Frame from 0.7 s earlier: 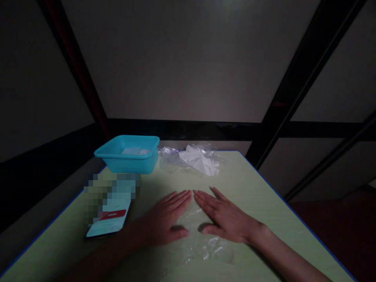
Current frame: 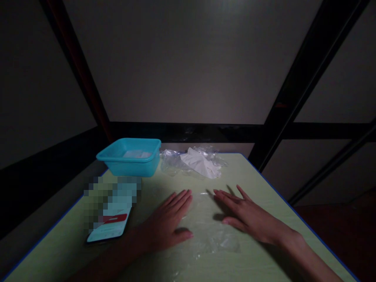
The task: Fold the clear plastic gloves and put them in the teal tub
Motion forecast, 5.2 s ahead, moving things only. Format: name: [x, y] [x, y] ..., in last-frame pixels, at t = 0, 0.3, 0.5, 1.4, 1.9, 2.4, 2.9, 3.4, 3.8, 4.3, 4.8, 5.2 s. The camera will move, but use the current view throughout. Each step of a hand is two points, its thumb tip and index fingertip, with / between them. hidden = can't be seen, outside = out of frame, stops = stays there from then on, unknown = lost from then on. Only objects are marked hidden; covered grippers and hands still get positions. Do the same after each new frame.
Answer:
clear plastic glove: [201, 227] [200, 219] [196, 219] [190, 215] [191, 209] [193, 209] [193, 208] [193, 206] [194, 206] stops
left hand: [187, 237]/[194, 200] [179, 226]/[184, 194] [182, 226]/[190, 195] [169, 271]/[185, 248] [173, 235]/[191, 224] [180, 230]/[183, 197] [177, 213]/[185, 204] [187, 248]/[199, 218] [187, 249]/[199, 217] [168, 210]/[178, 189] [169, 217]/[187, 201] [168, 217]/[186, 201]
right hand: [220, 223]/[211, 192] [219, 209]/[215, 185] [216, 214]/[209, 190] [199, 249]/[202, 245] [196, 249]/[195, 239] [200, 227]/[195, 229] [209, 231]/[195, 232] [214, 234]/[200, 240] [221, 215]/[209, 219] [229, 204]/[214, 196] [225, 221]/[206, 218] [223, 229]/[205, 238]

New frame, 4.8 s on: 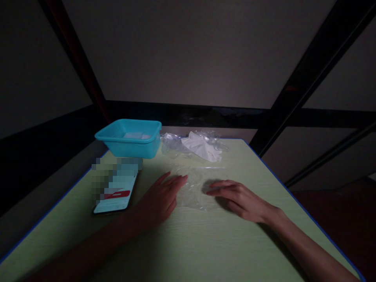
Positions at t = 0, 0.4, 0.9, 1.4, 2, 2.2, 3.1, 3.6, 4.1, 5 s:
clear plastic glove: [196, 188] [196, 187] [195, 187] [195, 187] [196, 187] [196, 188] [192, 213] stops
left hand: [171, 195]/[189, 181] [170, 194]/[188, 181] [171, 197]/[190, 186] [175, 203]/[194, 197] [167, 195]/[186, 187] [163, 192]/[182, 184] [160, 186]/[177, 172] [164, 185]/[179, 168] [160, 181]/[173, 163] [174, 193]/[181, 192]
right hand: [225, 199]/[206, 196] [223, 206]/[205, 213] [222, 206]/[203, 209] [220, 208]/[202, 214] [227, 192]/[209, 188] [229, 188]/[213, 178] [217, 215]/[199, 209] [215, 202]/[203, 197] [217, 185]/[207, 178] [216, 256]/[214, 249]

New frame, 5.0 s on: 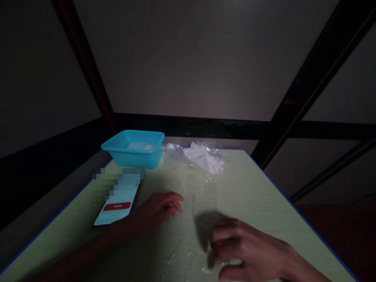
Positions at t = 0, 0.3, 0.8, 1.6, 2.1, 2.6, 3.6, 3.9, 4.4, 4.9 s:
clear plastic glove: [194, 226] [194, 222] [195, 222] [197, 219] [198, 221] [201, 221] [201, 199] [200, 192] [196, 194] [194, 193]
left hand: [175, 205]/[183, 204] [173, 210]/[181, 210] [174, 212]/[179, 215] [165, 271]/[186, 214] [175, 235]/[193, 221] [178, 237]/[194, 225] [192, 199]/[190, 211] [190, 192]/[191, 201] [178, 190]/[173, 181] [176, 206]/[169, 182]
right hand: [218, 277]/[216, 269] outside outside [238, 244]/[242, 244] [243, 270]/[222, 228] [223, 238]/[209, 225] [218, 208]/[229, 223] [212, 198]/[220, 209] [213, 198]/[212, 194] [208, 199]/[210, 183]

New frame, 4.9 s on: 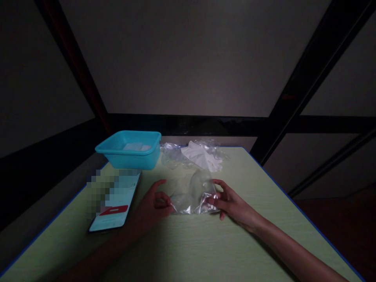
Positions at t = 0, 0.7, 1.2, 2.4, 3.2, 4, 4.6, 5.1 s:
clear plastic glove: [192, 194] [192, 197] [194, 197] [194, 199] stops
left hand: [174, 208]/[167, 183] [175, 211]/[164, 182] [175, 212]/[162, 181] [185, 254]/[196, 208] [182, 262]/[195, 217] [185, 267]/[198, 220] [183, 269]/[196, 216] [173, 229]/[185, 203]
right hand: [207, 200]/[209, 183] [207, 205]/[208, 187] [216, 202]/[217, 178] [210, 273]/[196, 210] [216, 216]/[207, 188] [216, 208]/[208, 187] [214, 227]/[202, 195] [216, 219]/[210, 221]

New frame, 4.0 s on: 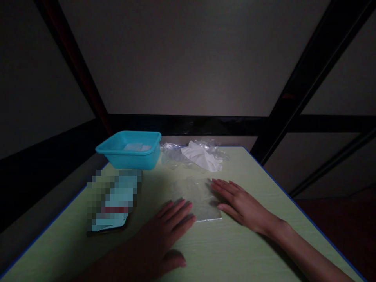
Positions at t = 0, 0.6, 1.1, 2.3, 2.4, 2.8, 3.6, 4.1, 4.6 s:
clear plastic glove: [197, 201] [196, 201] [194, 200] [200, 209] [201, 218] [198, 235] [202, 212] [199, 214] [199, 214]
left hand: [185, 267]/[198, 220] [183, 269]/[196, 216] [173, 229]/[185, 203] [168, 214]/[174, 215] [167, 211]/[169, 219] [179, 201]/[173, 210] [178, 225]/[183, 199] [176, 228]/[190, 224] [176, 243]/[192, 234]
right hand: [216, 208]/[208, 187] [214, 227]/[202, 195] [216, 219]/[210, 221] [227, 208]/[219, 210] [228, 207]/[222, 206] [212, 200]/[211, 187] [196, 181]/[186, 166] [190, 194]/[179, 193] [185, 199]/[179, 194]

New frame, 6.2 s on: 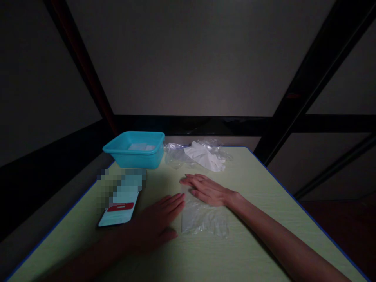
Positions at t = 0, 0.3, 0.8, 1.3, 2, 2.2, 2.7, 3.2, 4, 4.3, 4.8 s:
clear plastic glove: [203, 212] [203, 211] [203, 210] [203, 208] [203, 207] [203, 207] [203, 207] [201, 206] [201, 205] [200, 205] [199, 198]
left hand: [177, 237]/[188, 204] [171, 270]/[189, 232] [170, 271]/[188, 237] [178, 229]/[189, 217] [181, 211]/[188, 214] [181, 210]/[189, 206] [183, 211]/[189, 191] [183, 224]/[189, 226] [184, 229]/[188, 232] [185, 228]/[189, 232] [184, 221]/[191, 227]
right hand: [191, 192]/[181, 183] [191, 192]/[181, 184] [192, 188]/[182, 175] [212, 175]/[206, 176] [221, 208]/[218, 212] [216, 205]/[209, 200] [214, 199]/[209, 185] [217, 239]/[222, 237] [219, 230]/[225, 237] [213, 241]/[218, 232] [209, 223]/[211, 229]

